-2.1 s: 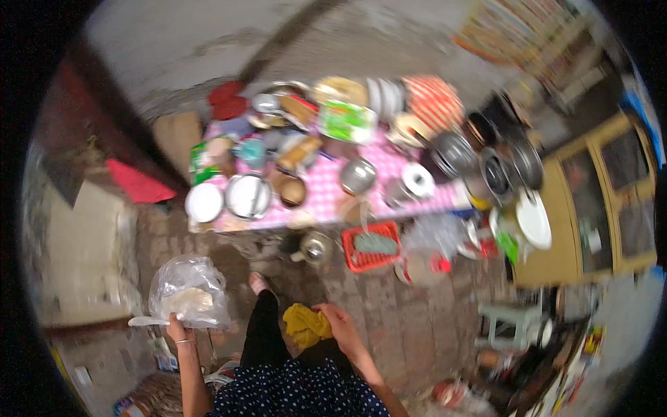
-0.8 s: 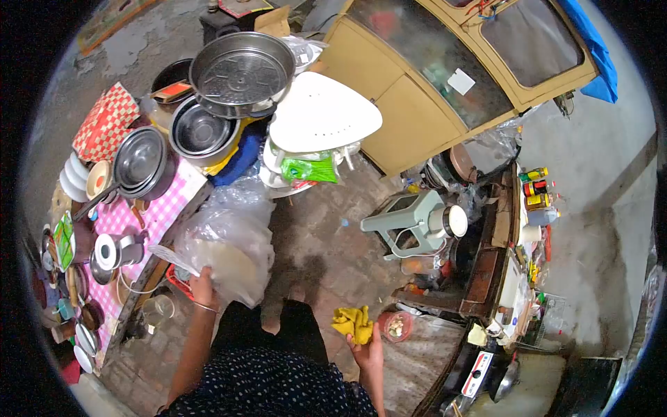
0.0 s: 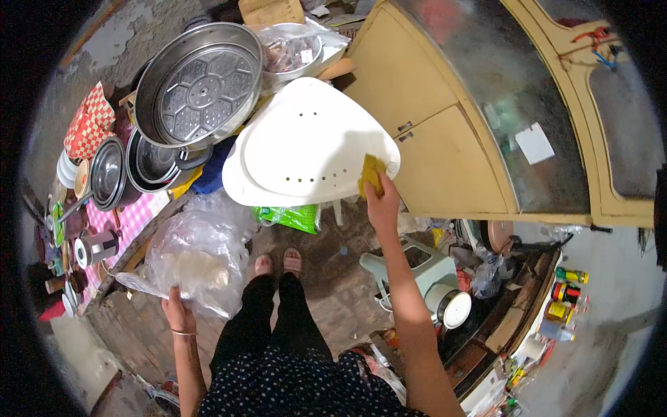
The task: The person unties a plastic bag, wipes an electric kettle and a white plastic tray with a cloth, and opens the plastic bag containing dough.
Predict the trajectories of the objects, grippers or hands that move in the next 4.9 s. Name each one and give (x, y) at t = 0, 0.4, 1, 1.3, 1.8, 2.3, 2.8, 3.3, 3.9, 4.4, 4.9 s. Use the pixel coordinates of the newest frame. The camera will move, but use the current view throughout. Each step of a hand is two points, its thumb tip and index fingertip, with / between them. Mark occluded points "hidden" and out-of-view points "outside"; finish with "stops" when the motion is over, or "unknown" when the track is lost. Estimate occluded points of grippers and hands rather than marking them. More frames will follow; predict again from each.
yellow cloth: (371, 175) (314, 168) (310, 133) (318, 132) (281, 142) (267, 145) (288, 86) (325, 73) (358, 97) (370, 114) (322, 81)
clear plastic bag of dough: (197, 263) (208, 252) (229, 230) (236, 225) (241, 209) (240, 210) (239, 211) (240, 213) stops
left hand: (174, 285)/(174, 280) (193, 273)/(193, 268) (214, 242)/(212, 240) (223, 235)/(222, 234) (232, 209)/(226, 204) (236, 206)/(231, 202) (237, 205)/(231, 199) (236, 211)/(231, 203) (225, 216)/(227, 210) (236, 212)/(233, 204) (236, 207)/(229, 200)
right hand: (368, 187)/(377, 173) (297, 184)/(303, 170) (306, 158)/(305, 146) (324, 148)/(323, 134) (295, 149)/(288, 141) (282, 151)/(273, 146) (282, 108)/(277, 97) (324, 90)/(321, 78) (360, 111)/(357, 98) (374, 130)/(369, 117) (322, 95)/(323, 82)

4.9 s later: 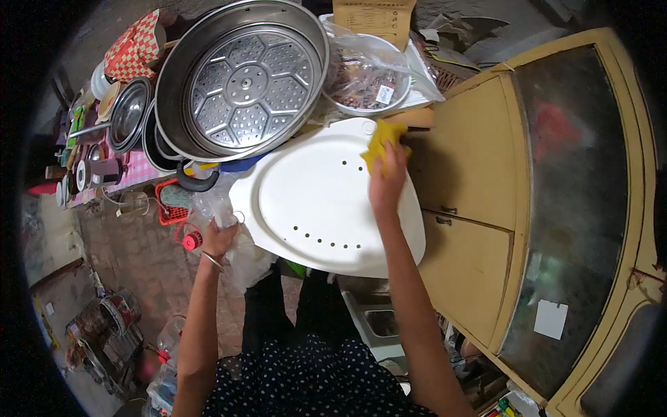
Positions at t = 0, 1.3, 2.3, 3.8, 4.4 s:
yellow cloth: (385, 144) (268, 205) (311, 159) (376, 203) (361, 240)
right hand: (376, 163)/(386, 145) (278, 225)/(270, 224) (310, 179)/(309, 163) (368, 224)/(368, 208) (347, 257)/(352, 238)

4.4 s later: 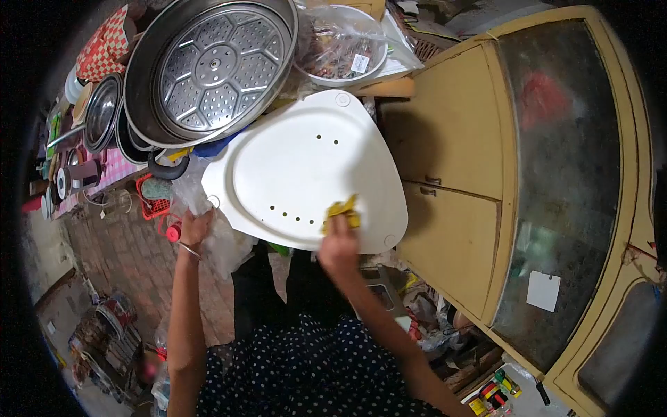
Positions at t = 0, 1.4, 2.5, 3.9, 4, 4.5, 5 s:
yellow cloth: (342, 215) (273, 184) (219, 187) (331, 106) (342, 108) (372, 121) (342, 111)
right hand: (329, 233)/(333, 213) (291, 194)/(285, 174) (239, 208)/(225, 202) (337, 123)/(333, 106) (346, 125)/(346, 109) (372, 138)/(374, 120) (336, 132)/(338, 117)

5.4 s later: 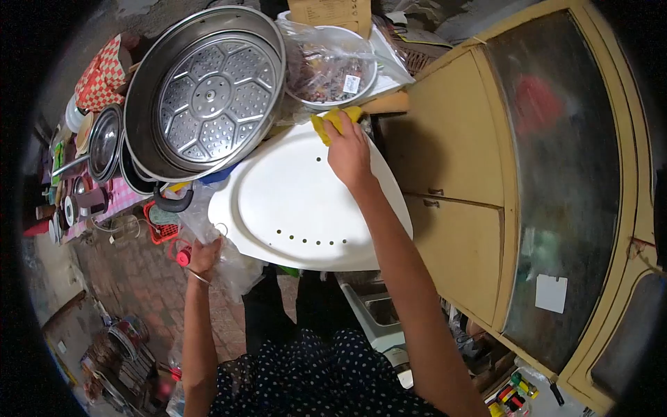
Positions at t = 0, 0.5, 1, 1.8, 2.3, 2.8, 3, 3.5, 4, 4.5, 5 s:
yellow cloth: (335, 122) (394, 194) (337, 175) (359, 179) (241, 205) (351, 186) (289, 218) (306, 238) (326, 236) (270, 207) (244, 217)
right hand: (343, 140)/(336, 120) (391, 210)/(392, 191) (350, 201)/(340, 180) (364, 185)/(369, 173) (254, 218)/(246, 216) (342, 210)/(340, 194) (305, 232)/(297, 214) (323, 253)/(319, 234) (315, 253)/(322, 237) (279, 213)/(270, 196) (266, 234)/(251, 234)

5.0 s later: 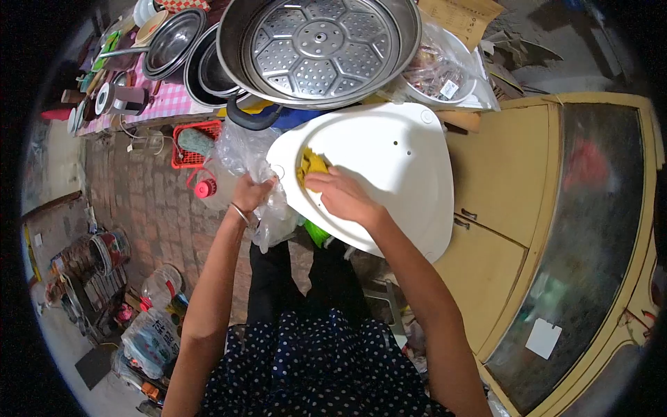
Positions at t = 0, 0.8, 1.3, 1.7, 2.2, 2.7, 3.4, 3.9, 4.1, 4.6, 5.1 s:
yellow cloth: (312, 167) (438, 308) (381, 230) (346, 274) (437, 245) (383, 243) (297, 200) (312, 148) (339, 229) (317, 184) (350, 165)
right hand: (328, 192)/(312, 186) (452, 300)/(447, 299) (377, 236)/(380, 233) (367, 270)/(357, 263) (431, 260)/(434, 247) (393, 256)/(393, 237) (307, 199)/(300, 185) (315, 166)/(309, 156) (343, 223)/(334, 220) (331, 199)/(320, 194) (350, 188)/(345, 174)

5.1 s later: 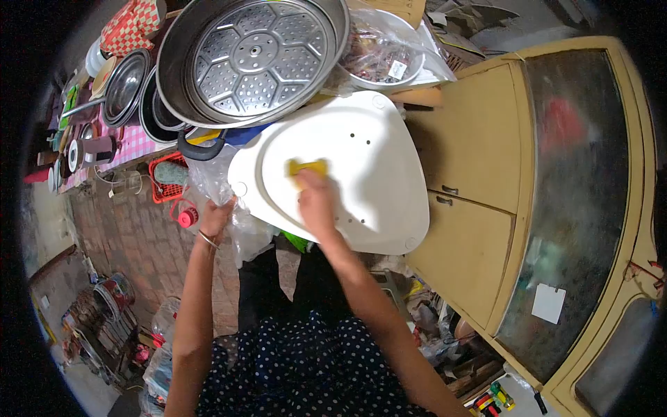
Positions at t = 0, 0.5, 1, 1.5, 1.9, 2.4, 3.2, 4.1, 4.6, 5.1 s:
yellow cloth: (307, 169) (358, 122) (369, 217) (316, 219) (315, 168) (282, 178) (324, 249) (432, 238) (391, 138) (366, 267)
clear plastic bag of dough: (235, 205) (235, 206) (229, 206) (230, 207) (230, 207) (228, 208) (227, 207) (233, 217) (194, 266) (233, 253)
left hand: (235, 198)/(235, 190) (235, 199)/(236, 191) (235, 198)/(236, 190) (235, 199)/(236, 191) (235, 199)/(237, 194) (236, 201)/(238, 195) (236, 198)/(238, 192) (228, 203)/(227, 192) (164, 279)/(162, 264) (178, 296)/(174, 267)
right hand: (312, 192)/(304, 179) (352, 139)/(349, 127) (377, 219)/(368, 212) (337, 227)/(325, 213) (322, 189)/(315, 176) (297, 194)/(287, 188) (333, 252)/(322, 247) (429, 250)/(426, 243) (377, 156)/(378, 137) (367, 258)/(360, 247)

